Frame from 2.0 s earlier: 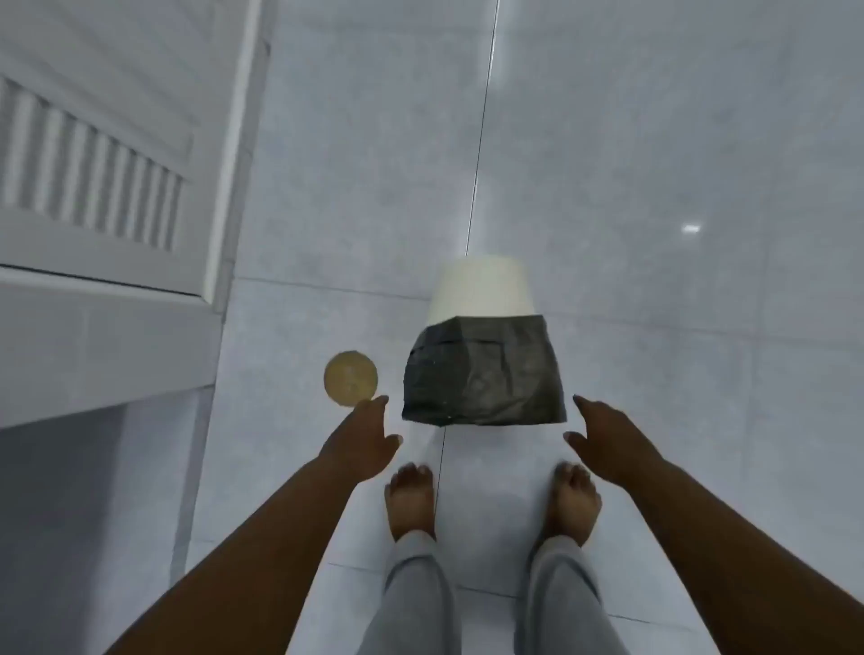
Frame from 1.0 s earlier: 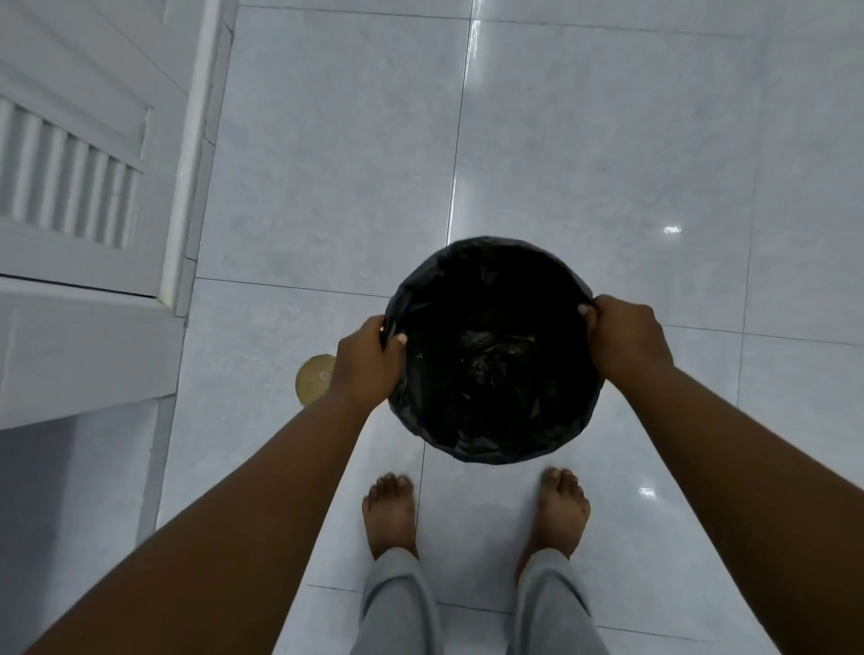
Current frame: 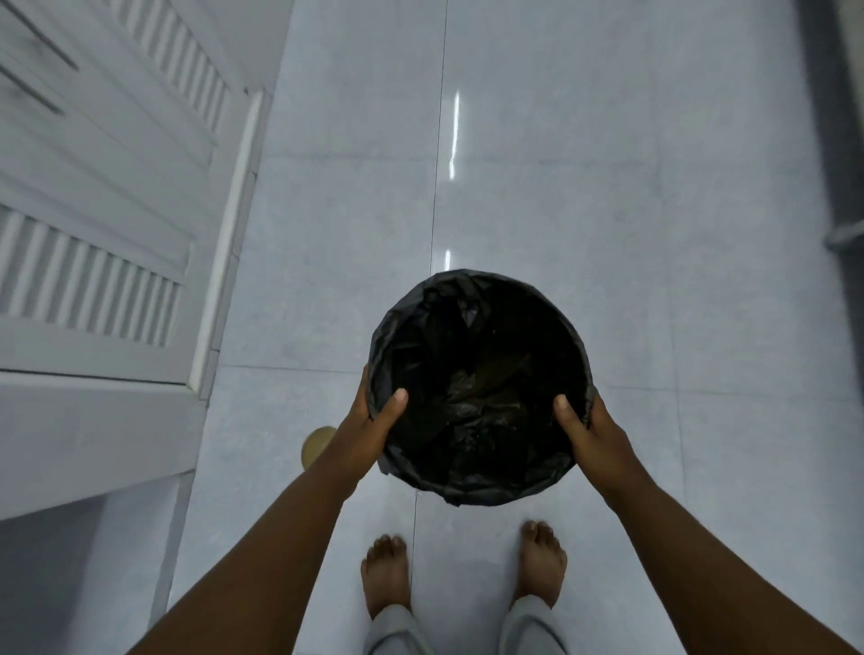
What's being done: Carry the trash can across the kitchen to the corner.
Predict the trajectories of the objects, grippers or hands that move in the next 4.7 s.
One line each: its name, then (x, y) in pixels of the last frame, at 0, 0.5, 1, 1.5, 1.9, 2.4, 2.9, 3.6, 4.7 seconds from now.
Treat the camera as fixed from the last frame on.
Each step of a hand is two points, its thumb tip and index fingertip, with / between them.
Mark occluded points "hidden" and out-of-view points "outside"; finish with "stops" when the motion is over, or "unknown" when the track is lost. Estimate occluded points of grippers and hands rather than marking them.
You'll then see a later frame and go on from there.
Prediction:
white trash can with black liner: (481, 388) hidden hidden hidden hidden hidden hidden outside outside

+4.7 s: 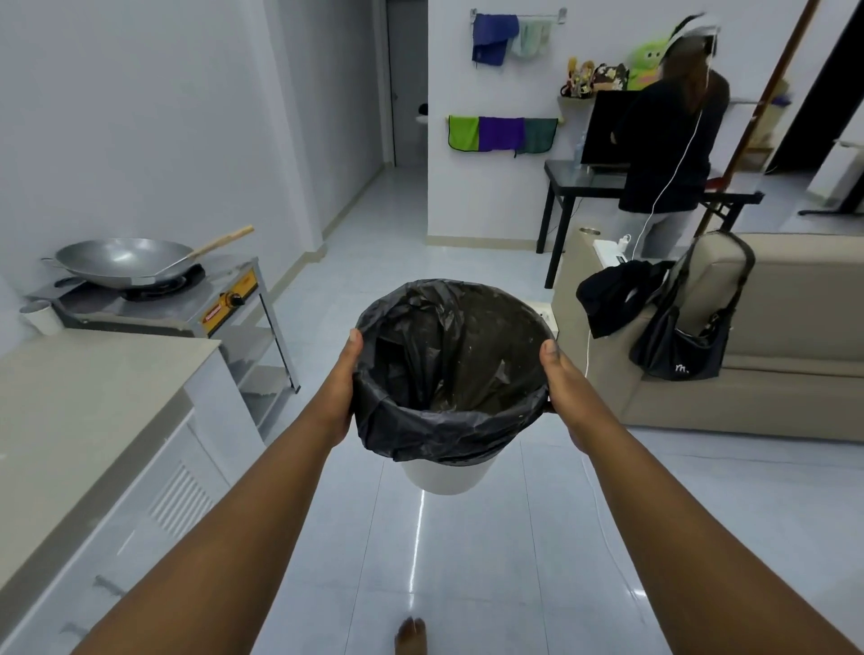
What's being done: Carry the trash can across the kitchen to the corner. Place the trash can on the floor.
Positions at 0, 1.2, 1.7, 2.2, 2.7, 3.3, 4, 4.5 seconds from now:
white trash can with black liner: (452, 382) (445, 215) (425, 199) (403, 178) (383, 166) (336, 171) (293, 198) (304, 247)
left hand: (362, 325)/(394, 334) (403, 178)/(415, 192) (390, 169)/(400, 182) (369, 152)/(380, 162) (355, 146)/(362, 158) (312, 156)/(316, 163) (270, 188)/(273, 195) (286, 244)/(288, 253)
right hand: (546, 332)/(530, 337) (487, 181)/(481, 195) (457, 168)/(453, 181) (428, 150)/(426, 164) (404, 140)/(400, 155) (351, 151)/(347, 162) (302, 180)/(299, 189) (305, 227)/(305, 238)

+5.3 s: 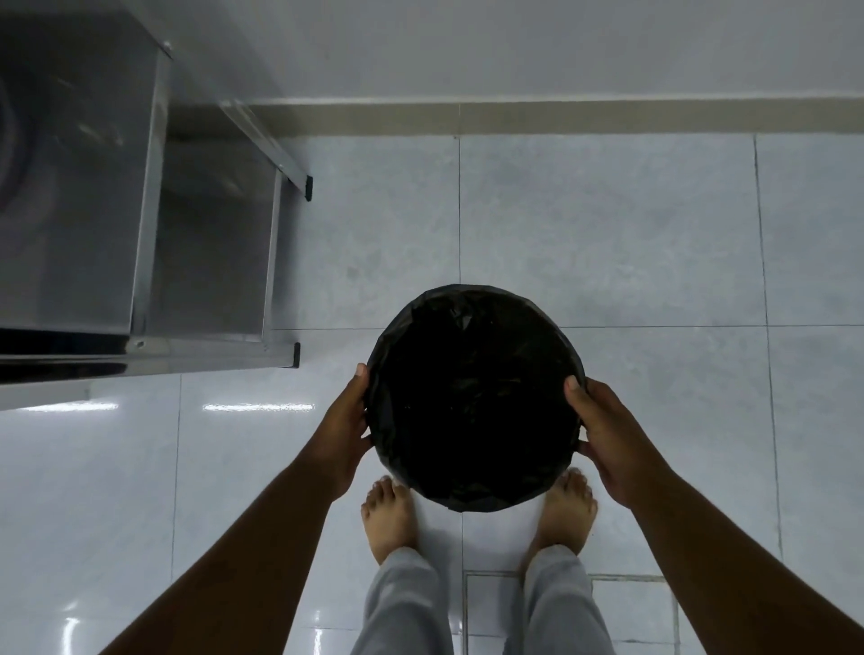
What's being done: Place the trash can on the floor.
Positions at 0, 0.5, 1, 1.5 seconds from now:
white trash can with black liner: (475, 397) (476, 394) (476, 329) (475, 140)
left hand: (364, 368)/(381, 369) (329, 414)/(357, 423) (363, 374)/(417, 380) (371, 164)/(415, 186)
right hand: (569, 376)/(561, 375) (592, 423)/(569, 425) (560, 369)/(540, 368) (551, 168)/(534, 189)

